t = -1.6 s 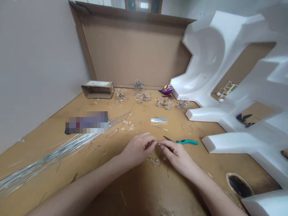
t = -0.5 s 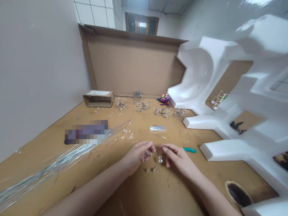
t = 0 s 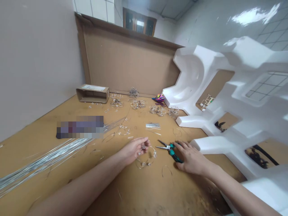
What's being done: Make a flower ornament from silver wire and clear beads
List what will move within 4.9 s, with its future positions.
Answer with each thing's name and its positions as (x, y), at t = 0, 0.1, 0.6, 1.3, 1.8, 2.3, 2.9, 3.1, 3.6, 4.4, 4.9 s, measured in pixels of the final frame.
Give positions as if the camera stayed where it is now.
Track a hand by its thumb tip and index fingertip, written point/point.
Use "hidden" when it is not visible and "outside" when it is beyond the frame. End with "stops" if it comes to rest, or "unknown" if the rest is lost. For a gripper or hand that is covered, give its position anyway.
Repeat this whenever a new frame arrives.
teal-handled needle-nose pliers: (171, 149) (171, 150) (212, 132) (175, 156) (173, 155) (173, 157) (172, 161) (174, 159) (175, 158) (177, 162) (183, 157)
silver wire ring with clear beads: (146, 157) (146, 157) (146, 157) (146, 159) (146, 159) (147, 159) (147, 157) (148, 158) (148, 158) (148, 161) (157, 150)
left hand: (148, 137)/(149, 143) (148, 138)/(149, 143) (148, 138)/(149, 144) (150, 139)/(150, 145) (150, 139)/(150, 145) (150, 139)/(150, 145) (149, 139)/(150, 145) (150, 139)/(150, 145) (149, 139)/(150, 146) (151, 141)/(151, 149) (153, 144)/(156, 144)
right hand: (179, 163)/(173, 143) (179, 162)/(172, 143) (200, 150)/(187, 142) (183, 162)/(179, 159) (182, 161)/(176, 157) (183, 163)/(179, 161) (180, 170)/(179, 172) (182, 170)/(179, 170) (184, 169)/(183, 169) (186, 172)/(183, 172) (190, 165)/(190, 166)

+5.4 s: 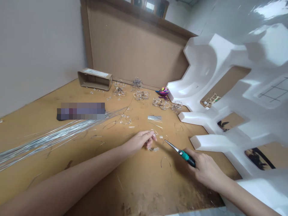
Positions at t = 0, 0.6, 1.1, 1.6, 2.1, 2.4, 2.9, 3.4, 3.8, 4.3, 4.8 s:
teal-handled needle-nose pliers: (184, 155) (180, 151) (181, 151) (178, 150) (177, 150) (178, 151) (179, 152) (179, 155) (180, 155) (181, 154) (184, 155)
silver wire ring with clear beads: (155, 142) (153, 144) (155, 144) (157, 146) (156, 146) (157, 146) (157, 149) (158, 149) (159, 149) (160, 150) (163, 150)
left hand: (154, 131)/(156, 140) (156, 133)/(157, 145) (157, 135)/(156, 143) (157, 138)/(156, 145) (155, 138)/(154, 146) (156, 138)/(156, 146) (157, 137)/(156, 145) (157, 138)/(154, 146) (158, 139)/(155, 146) (158, 139)/(156, 147) (158, 136)/(157, 144)
right hand: (188, 162)/(187, 162) (185, 158)/(184, 157) (185, 157)/(186, 158) (182, 155)/(180, 146) (181, 154)/(180, 145) (184, 157)/(181, 149) (184, 156)/(182, 147) (184, 160)/(182, 150) (185, 159)/(184, 151) (186, 159)/(185, 150) (188, 161)/(187, 150)

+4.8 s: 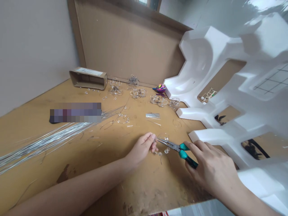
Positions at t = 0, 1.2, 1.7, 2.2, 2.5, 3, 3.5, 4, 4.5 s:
teal-handled needle-nose pliers: (183, 151) (162, 141) (161, 144) stops
silver wire ring with clear beads: (162, 147) (158, 148) (155, 145) (159, 142) (157, 137) (157, 136) (156, 135) (155, 137) (159, 151)
left hand: (156, 133)/(156, 142) (156, 135)/(158, 143) (154, 132)/(153, 142) (154, 133)/(156, 139) (155, 135)/(154, 135) (153, 133)/(154, 134) (151, 129)/(151, 131) (149, 128)/(149, 131) (152, 130)/(151, 131)
right hand: (188, 156)/(186, 145) (163, 143)/(160, 136) (158, 137)/(157, 139) (163, 132)/(159, 133) (164, 131)/(161, 130) (163, 133)/(162, 131) (164, 131)/(162, 129) stops

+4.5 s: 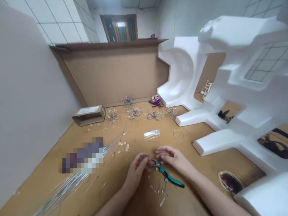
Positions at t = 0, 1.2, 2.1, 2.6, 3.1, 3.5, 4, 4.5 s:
silver wire ring with clear beads: (158, 179) (154, 145) (158, 142) (156, 144) (159, 142) (158, 142) stops
left hand: (148, 156)/(149, 154) (147, 142)/(147, 140) (149, 145)/(149, 143) (150, 147)/(147, 142) (152, 147)/(152, 143) (155, 149)/(151, 144) (153, 149)/(150, 142) (151, 146)/(151, 143)
right hand: (161, 154)/(157, 150) (161, 150)/(158, 150) (169, 140)/(166, 144) (165, 141)/(163, 146) (169, 140)/(166, 145) (167, 140)/(165, 145) (165, 142)/(162, 142) (165, 142)/(161, 140)

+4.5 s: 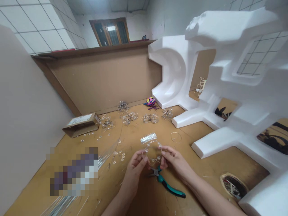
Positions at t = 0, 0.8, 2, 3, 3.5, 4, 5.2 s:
silver wire ring with clear beads: (153, 152) (152, 157) (151, 171) (150, 177) stops
left hand: (147, 157)/(147, 153) (144, 155)/(145, 160) (150, 158)/(147, 160) (139, 155)/(141, 155) (138, 155)/(140, 154) (137, 153)/(141, 153) (154, 148)/(152, 149)
right hand: (162, 151)/(158, 148) (161, 152)/(158, 153) (157, 159)/(158, 167) unknown

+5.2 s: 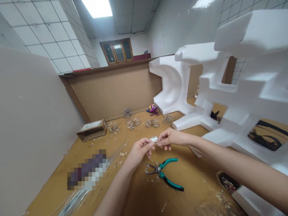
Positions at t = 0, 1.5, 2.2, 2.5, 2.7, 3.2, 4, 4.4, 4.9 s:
teal-handled needle-nose pliers: (162, 171) (162, 171) (162, 170) (163, 166) (181, 163) (176, 138) (176, 138) (175, 139) (180, 138)
short silver wire piece: (155, 143) (156, 144) (146, 140) (147, 143) (147, 144) (151, 146) (151, 146) (152, 147) (153, 144)
left hand: (154, 143)/(153, 145) (156, 144)/(155, 145) (151, 139)/(150, 141) (148, 139)/(148, 141) (147, 138)/(147, 141) (150, 141)/(150, 145) (150, 143)/(151, 146) (151, 143)/(152, 146) (151, 141)/(153, 144)
right hand: (159, 146)/(158, 146) (155, 146)/(154, 139) (173, 186)/(161, 166) (174, 174)/(168, 164) (193, 165)/(185, 159) (181, 135)/(176, 131) (182, 131)/(175, 131) (182, 130)/(174, 131) (197, 136)/(186, 141)

